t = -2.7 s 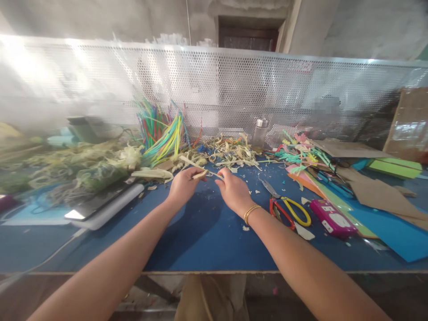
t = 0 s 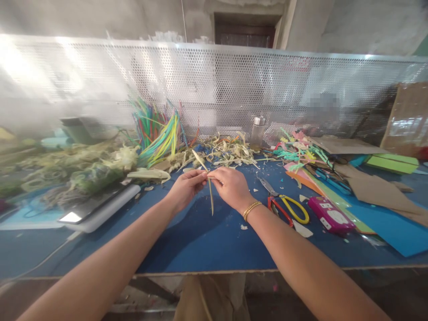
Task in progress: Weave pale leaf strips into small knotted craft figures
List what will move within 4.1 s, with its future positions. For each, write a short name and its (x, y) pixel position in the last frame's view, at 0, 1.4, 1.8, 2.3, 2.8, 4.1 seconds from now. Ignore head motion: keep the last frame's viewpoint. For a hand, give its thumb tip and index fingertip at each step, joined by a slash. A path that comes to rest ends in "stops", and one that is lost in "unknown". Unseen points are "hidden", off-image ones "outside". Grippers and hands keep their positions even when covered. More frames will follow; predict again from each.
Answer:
left hand: (209, 176)/(208, 176) (212, 179)/(207, 167) (216, 182)/(216, 182) (214, 182)/(216, 178) (212, 176)/(211, 179) (214, 178)/(214, 173)
right hand: (212, 179)/(206, 179) (211, 174)/(217, 177) (210, 175)/(216, 180) (207, 176)/(208, 180) (209, 176)/(208, 178) (211, 174)/(214, 180)

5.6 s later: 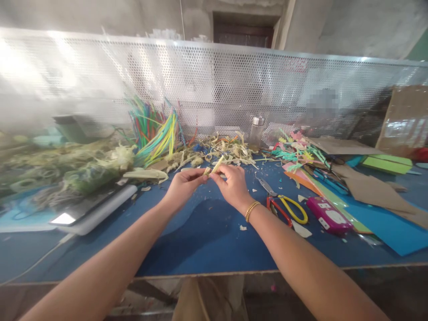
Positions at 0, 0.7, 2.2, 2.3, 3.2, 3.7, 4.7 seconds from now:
right hand: (210, 173)/(212, 177) (217, 171)/(211, 169) (208, 177)/(207, 179) (208, 176)/(208, 180) (210, 175)/(210, 181) (212, 177)/(211, 176) (208, 180)/(213, 191)

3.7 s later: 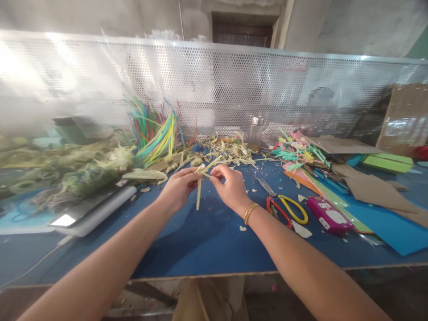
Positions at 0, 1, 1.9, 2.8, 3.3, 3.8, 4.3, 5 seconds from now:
knotted pale leaf strips: (201, 172) (204, 177) (207, 180) (208, 179) (214, 186) (216, 191) (211, 179) (212, 184)
left hand: (204, 175)/(203, 172) (208, 176)/(204, 178) (209, 179)/(204, 178) (211, 179)/(206, 179) (214, 185)/(211, 185) (217, 191)/(215, 192) (215, 186)/(209, 179) (217, 189)/(215, 189)
right hand: (212, 177)/(210, 177) (207, 180)/(212, 192) (211, 181)/(213, 189) (211, 180)/(213, 173) (213, 174)/(216, 183) (221, 168)/(222, 172) (217, 169)/(218, 176) (220, 167)/(221, 171)

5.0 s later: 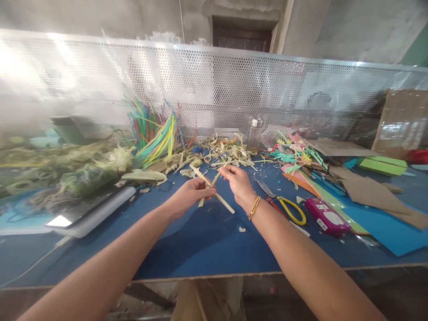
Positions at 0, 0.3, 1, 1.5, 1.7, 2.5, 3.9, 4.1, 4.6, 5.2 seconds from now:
knotted pale leaf strips: (211, 185) (206, 178) (204, 177) (202, 174) (200, 174) (203, 171) (209, 189) (210, 187) (208, 181) (206, 182)
left hand: (217, 190)/(215, 191) (214, 183)/(209, 181) (207, 175)/(208, 177) (206, 177)/(207, 172) (203, 175)/(203, 169) (202, 175)/(203, 169) (214, 185)/(213, 190) (212, 184)/(214, 187) (213, 186)/(211, 182) (212, 186)/(209, 185)
right hand: (220, 168)/(220, 173) (210, 178)/(214, 188) (215, 180)/(217, 179) (203, 188)/(209, 197) (203, 193)/(208, 202) (205, 182)/(211, 194) (216, 170)/(220, 178) (217, 168)/(220, 177) (210, 177)/(216, 184) (217, 172)/(223, 179)

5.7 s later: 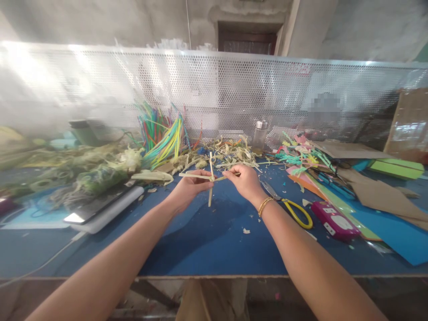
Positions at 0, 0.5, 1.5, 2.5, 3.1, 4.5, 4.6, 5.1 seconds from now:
knotted pale leaf strips: (213, 179) (212, 179) (213, 178) (212, 187) (199, 169) (211, 172) (210, 173) (205, 171)
left hand: (216, 186)/(214, 178) (216, 184)/(216, 177) (216, 184)/(215, 177) (216, 184)/(215, 185) (202, 165)/(199, 170) (213, 183)/(210, 170) (213, 181)/(207, 170) (211, 174)/(205, 171)
right hand: (223, 172)/(227, 178) (225, 170)/(227, 177) (220, 178)/(222, 182) (219, 176)/(224, 179) (214, 178)/(213, 177) (224, 166)/(227, 173) (223, 166)/(226, 173) (213, 182)/(214, 178)

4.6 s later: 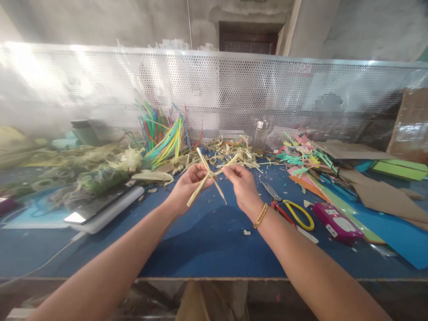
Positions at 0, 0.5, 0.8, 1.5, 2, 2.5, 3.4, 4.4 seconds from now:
left hand: (213, 181)/(207, 171) (211, 175)/(205, 171) (209, 174)/(206, 169) (208, 172)/(206, 171) (213, 178)/(214, 177) (213, 176)/(211, 171) stops
right hand: (224, 167)/(226, 174) (213, 182)/(215, 179) (214, 178)/(211, 179) (214, 177)/(211, 179) (214, 179)/(217, 182) (215, 177)/(216, 178) (215, 177)/(215, 179) (213, 179)/(210, 181)

